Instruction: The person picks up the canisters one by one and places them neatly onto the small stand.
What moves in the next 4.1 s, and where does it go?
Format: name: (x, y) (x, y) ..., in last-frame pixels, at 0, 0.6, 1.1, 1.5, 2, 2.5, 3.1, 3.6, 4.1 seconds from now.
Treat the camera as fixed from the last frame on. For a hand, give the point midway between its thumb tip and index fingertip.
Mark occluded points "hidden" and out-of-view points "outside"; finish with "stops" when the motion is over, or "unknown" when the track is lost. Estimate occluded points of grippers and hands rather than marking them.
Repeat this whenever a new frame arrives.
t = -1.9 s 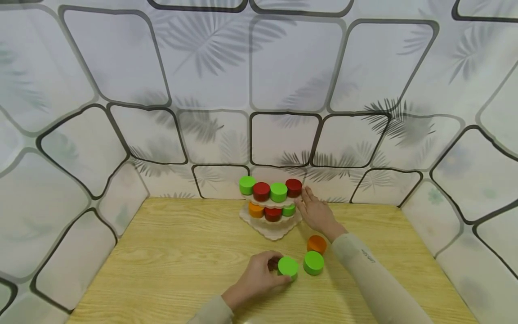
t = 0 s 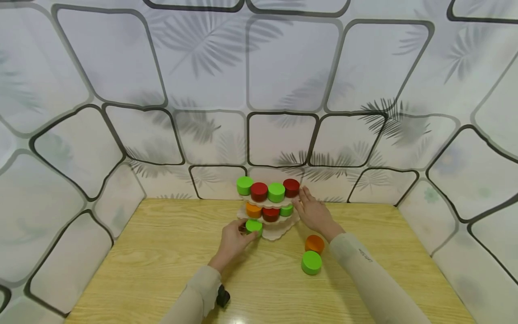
green canister: (311, 263) (311, 263) (311, 263) (311, 263) (311, 263) (311, 263) (311, 263) (303, 263) (289, 255)
left hand: (254, 226) (254, 223) (254, 222) (246, 214) (241, 195) stops

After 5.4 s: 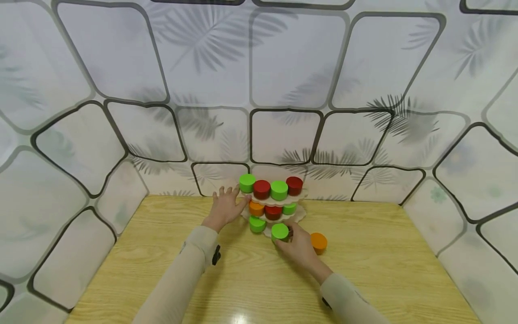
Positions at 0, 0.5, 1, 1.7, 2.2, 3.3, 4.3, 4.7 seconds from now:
right hand: (279, 233) (278, 231) (277, 229) (277, 230) (276, 231) (279, 228) (317, 238) (321, 241)

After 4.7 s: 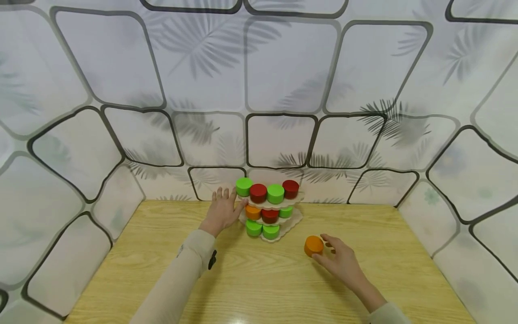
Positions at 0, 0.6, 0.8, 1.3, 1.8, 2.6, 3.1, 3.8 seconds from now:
orange canister: (314, 246) (314, 246) (314, 246) (312, 246) (306, 243) (294, 235) (290, 231) (287, 228)
right hand: (317, 243) (316, 245) (317, 246) (314, 246) (308, 242) (294, 234) (290, 231) (285, 227)

